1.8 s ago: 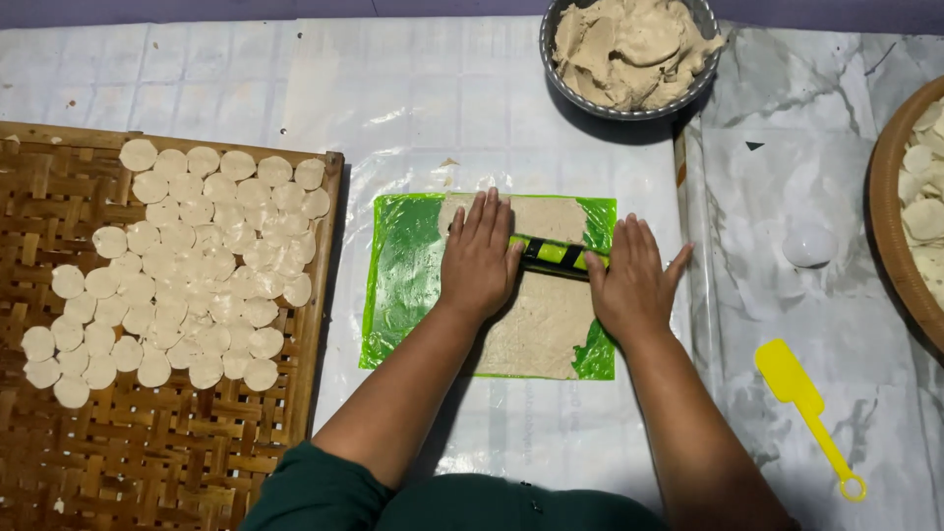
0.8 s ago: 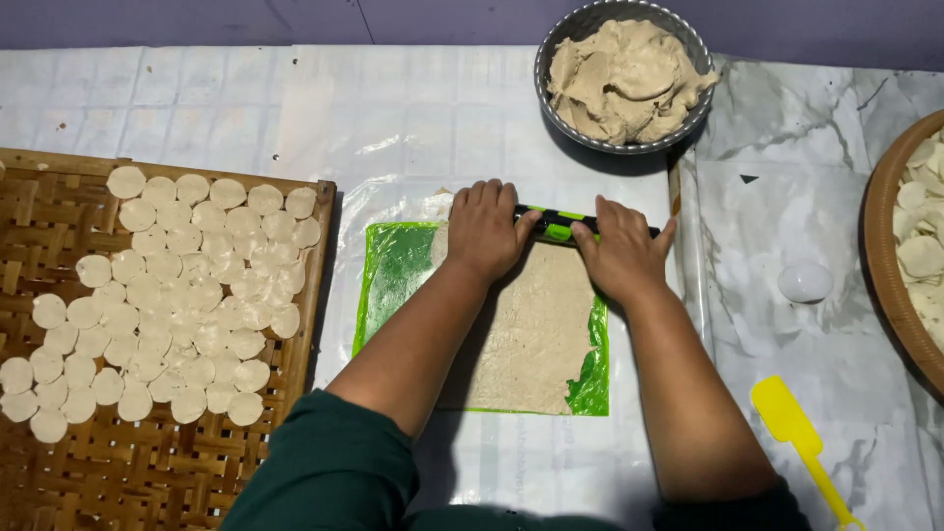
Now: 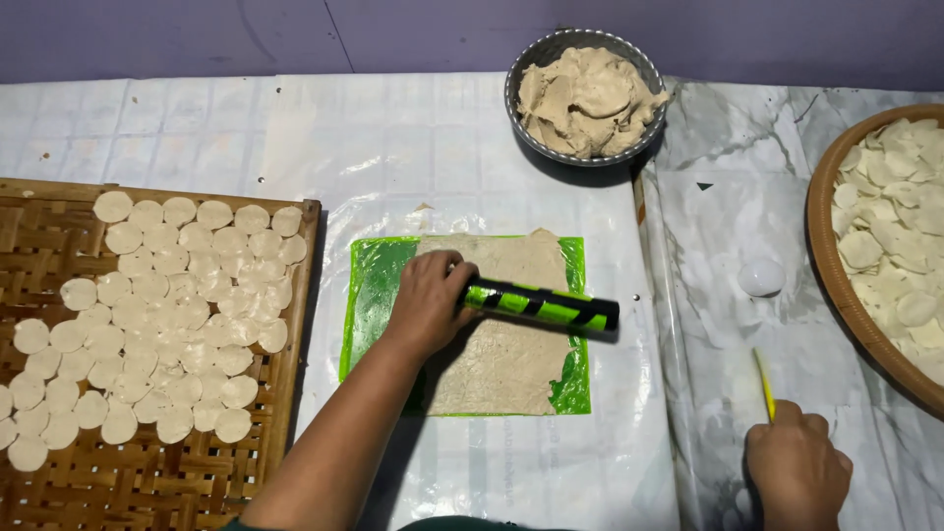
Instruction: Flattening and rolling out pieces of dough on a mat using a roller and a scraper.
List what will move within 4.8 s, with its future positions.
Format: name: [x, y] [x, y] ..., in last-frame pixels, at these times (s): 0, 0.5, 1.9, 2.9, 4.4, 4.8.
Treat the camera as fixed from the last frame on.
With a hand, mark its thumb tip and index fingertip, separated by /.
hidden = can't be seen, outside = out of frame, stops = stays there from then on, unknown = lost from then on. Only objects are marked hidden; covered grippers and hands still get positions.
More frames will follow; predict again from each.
green and black striped rolling pin: [522, 302] [493, 310] [500, 293] [500, 293] [491, 308] [497, 303]
yellow plastic spatula: [773, 419] [663, 166] [593, 116] [602, 143] [628, 355] [591, 344]
small lump of beige dough: hidden hidden [533, 105] [546, 124] [581, 300] [585, 302]
left hand: [478, 310]/[473, 273] [497, 273]/[479, 229] [540, 133]/[494, 86] [529, 153]/[488, 81] [479, 356]/[446, 332] [483, 352]/[452, 326]
right hand: [761, 430]/[783, 419] [656, 156]/[660, 156] [558, 114]/[564, 117] [571, 128]/[577, 149] [618, 373]/[629, 324] [584, 372]/[586, 321]

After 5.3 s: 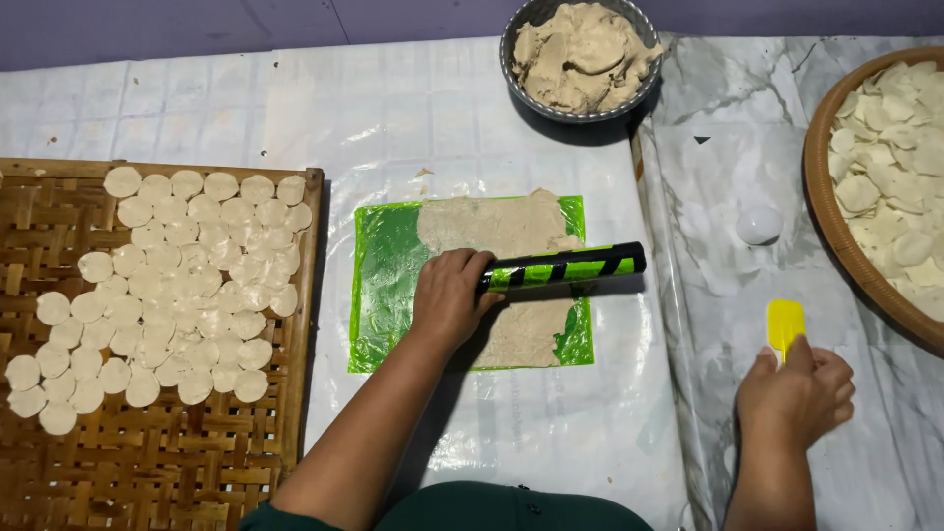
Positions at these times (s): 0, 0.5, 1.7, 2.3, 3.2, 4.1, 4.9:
green and black striped rolling pin: [543, 270] [556, 239] [548, 292] [550, 254] [552, 302] [547, 323] [549, 301]
left hand: [502, 300]/[490, 258] [531, 240]/[519, 202] [507, 304]/[493, 263] [511, 219]/[489, 187] [500, 264]/[487, 221] [494, 278]/[482, 241] [500, 322]/[499, 281]
right hand: [762, 359]/[788, 344] [592, 186]/[612, 156] [585, 304]/[619, 260] [575, 215]/[598, 176] [600, 261]/[608, 230] [599, 275]/[615, 244] [588, 332]/[592, 298]

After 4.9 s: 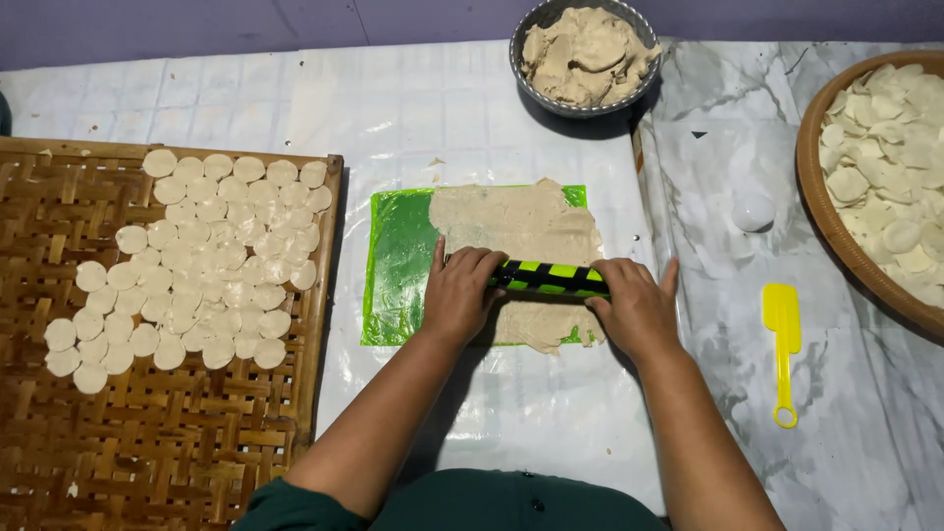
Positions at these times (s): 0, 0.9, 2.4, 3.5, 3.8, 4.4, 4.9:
green and black striped rolling pin: [552, 279] [547, 209] [545, 219] [543, 166] [532, 249] [539, 301] [538, 323]
left hand: [504, 297]/[503, 257] [507, 183]/[486, 143] [499, 215]/[492, 183] [498, 105]/[471, 67] [490, 169]/[455, 138] [492, 274]/[487, 238] [493, 308]/[485, 274]
right hand: [590, 308]/[594, 274] [581, 202]/[602, 175] [566, 241]/[583, 197] [587, 192]/[591, 153] [581, 275]/[585, 235] [580, 282]/[595, 251] [583, 317]/[601, 285]

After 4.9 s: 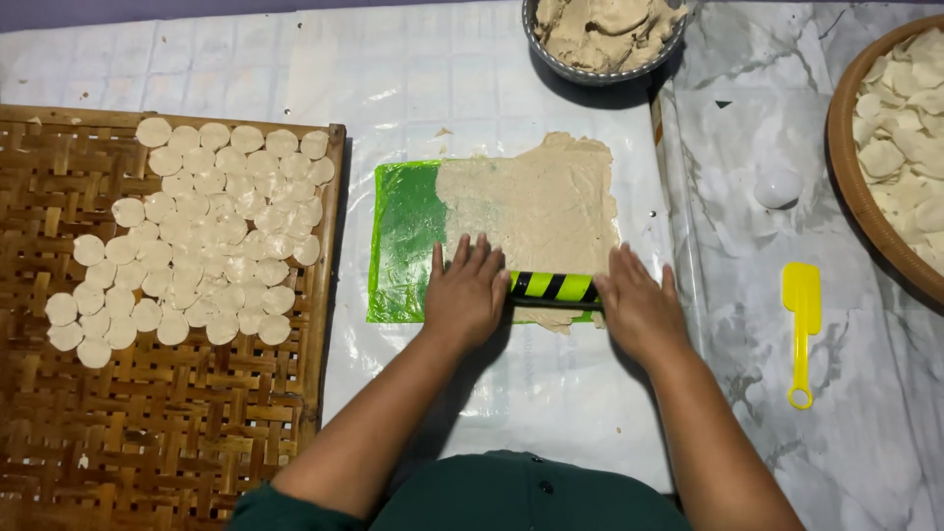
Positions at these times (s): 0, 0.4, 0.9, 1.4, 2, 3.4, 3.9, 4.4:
green and black striped rolling pin: [550, 288] [553, 301] [551, 328] [562, 280] [558, 284] [535, 206] [535, 163] [527, 197]
left hand: [505, 272]/[497, 238] [506, 248]/[499, 211] [510, 345]/[502, 302] [533, 232]/[510, 195] [518, 242]/[502, 197] [497, 212]/[486, 170] [495, 111]/[475, 74] [497, 191]/[479, 150]
right hand: [596, 283]/[615, 251] [600, 249]/[611, 215] [597, 363]/[602, 323] [602, 234]/[612, 200] [601, 248]/[609, 211] [563, 231]/[582, 179] [562, 113]/[589, 92] [555, 198]/[595, 153]

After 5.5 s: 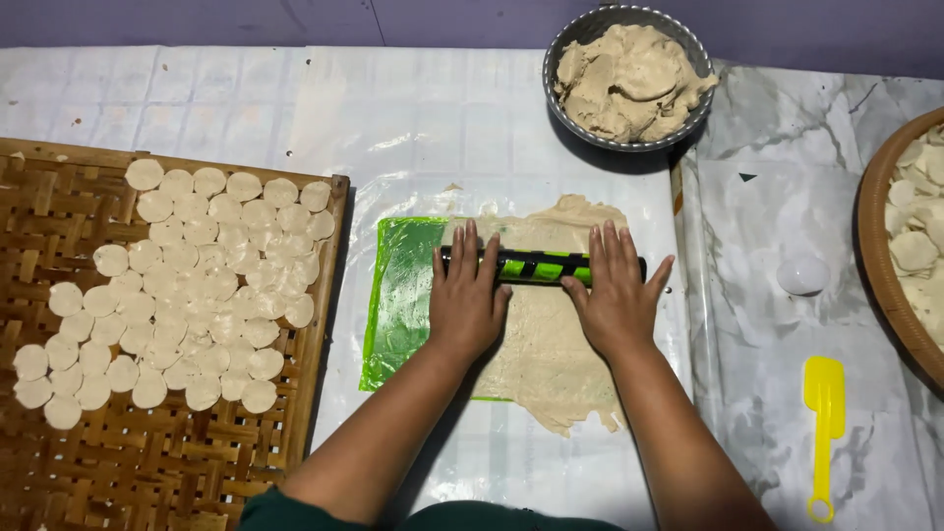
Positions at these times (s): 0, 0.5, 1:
green and black striped rolling pin: [543, 267] [533, 267] [531, 221]
right hand: [567, 275]/[599, 227] [509, 293]/[539, 241] [508, 185]/[536, 145]

